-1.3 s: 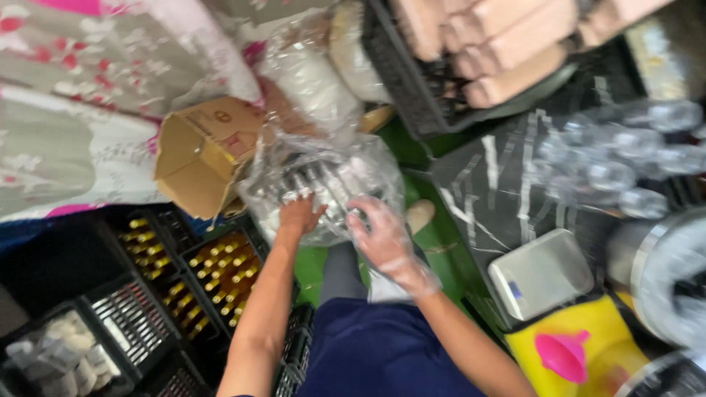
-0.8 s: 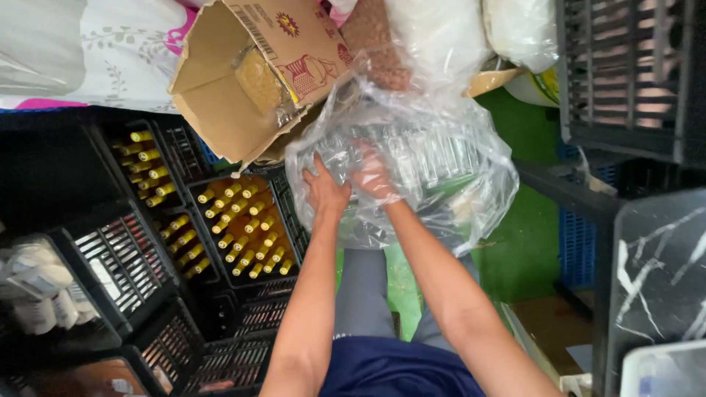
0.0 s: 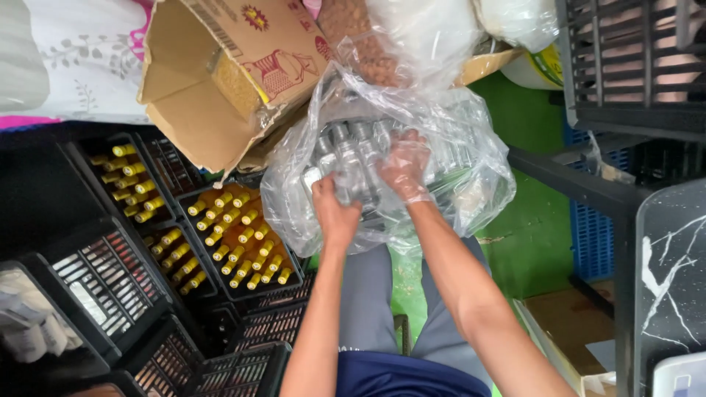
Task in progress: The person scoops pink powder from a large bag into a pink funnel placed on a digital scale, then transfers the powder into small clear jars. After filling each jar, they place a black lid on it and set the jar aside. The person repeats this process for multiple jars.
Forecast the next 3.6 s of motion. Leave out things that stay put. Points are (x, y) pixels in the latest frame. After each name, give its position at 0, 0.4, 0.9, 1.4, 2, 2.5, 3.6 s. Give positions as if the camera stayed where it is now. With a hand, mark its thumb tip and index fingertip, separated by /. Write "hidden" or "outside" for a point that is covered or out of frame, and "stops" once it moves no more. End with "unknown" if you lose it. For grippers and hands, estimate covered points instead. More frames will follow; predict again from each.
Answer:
clear plastic bottle: (318, 185) (286, 218) (587, 297) outside outside stops
clear plastic bottle: hidden hidden (639, 337) outside outside stops
left hand: (359, 207)/(336, 175) (320, 225)/(292, 202) (613, 353)/(633, 271) outside outside (374, 156)/(367, 149) (670, 387)/outside
right hand: (378, 158)/(389, 137) (369, 158)/(371, 163) outside outside outside (397, 169)/(388, 162) outside

